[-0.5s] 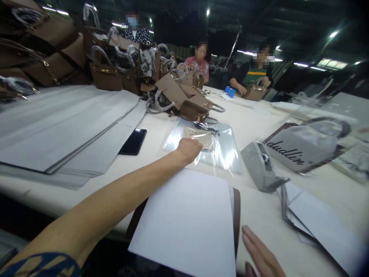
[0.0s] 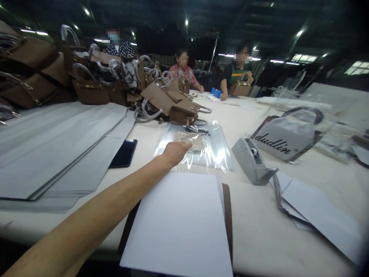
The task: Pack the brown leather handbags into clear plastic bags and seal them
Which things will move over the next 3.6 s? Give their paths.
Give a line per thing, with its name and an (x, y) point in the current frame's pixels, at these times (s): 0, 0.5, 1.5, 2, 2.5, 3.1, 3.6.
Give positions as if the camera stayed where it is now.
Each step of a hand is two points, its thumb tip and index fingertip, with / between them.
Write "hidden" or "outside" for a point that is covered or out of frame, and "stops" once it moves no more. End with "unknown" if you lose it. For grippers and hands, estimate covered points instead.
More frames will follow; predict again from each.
clear plastic bag: (196, 147) (196, 142) (190, 143) (191, 139) (186, 145) (193, 146) (189, 140)
left hand: (181, 150)/(189, 149) (184, 149)/(187, 149) (186, 136)/(185, 140) (162, 146)/(162, 148) (149, 149)/(149, 146) (162, 146)/(166, 146) (153, 149)/(162, 142)

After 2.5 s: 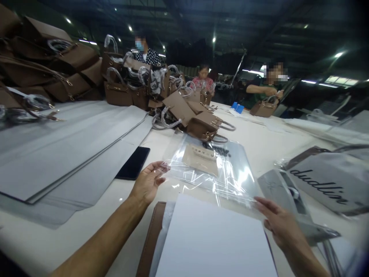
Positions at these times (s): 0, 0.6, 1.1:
clear plastic bag: (208, 171) (216, 173) (217, 170)
left hand: (164, 169)/(165, 164) (180, 169)/(184, 167) (171, 176)/(182, 166)
right hand: (256, 205)/(258, 201) (257, 202)/(259, 203) (272, 210)/(262, 213)

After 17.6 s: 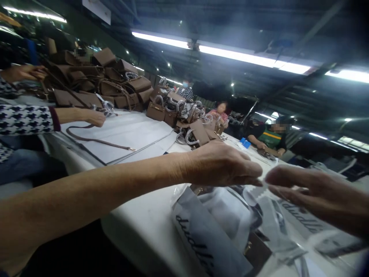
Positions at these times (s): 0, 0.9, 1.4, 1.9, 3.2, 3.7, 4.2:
clear plastic bag: (231, 219) (232, 218) (242, 211) (249, 217) (243, 199) (241, 196) outside
brown handbag with white dudlin wrap and card: (220, 229) (231, 231) (243, 229) (250, 235) (237, 211) (236, 210) outside
left hand: (262, 188)/(243, 181) (262, 179)/(247, 178) (263, 166)/(254, 164) (276, 184)/(278, 188) (241, 152)/(234, 150) (256, 145)/(250, 139) (217, 184)/(214, 180)
right hand: (269, 194)/(258, 191) (257, 173)/(254, 172) (259, 166)/(252, 161) (246, 158)/(242, 161) (269, 144)/(254, 160) (256, 172)/(260, 173) outside

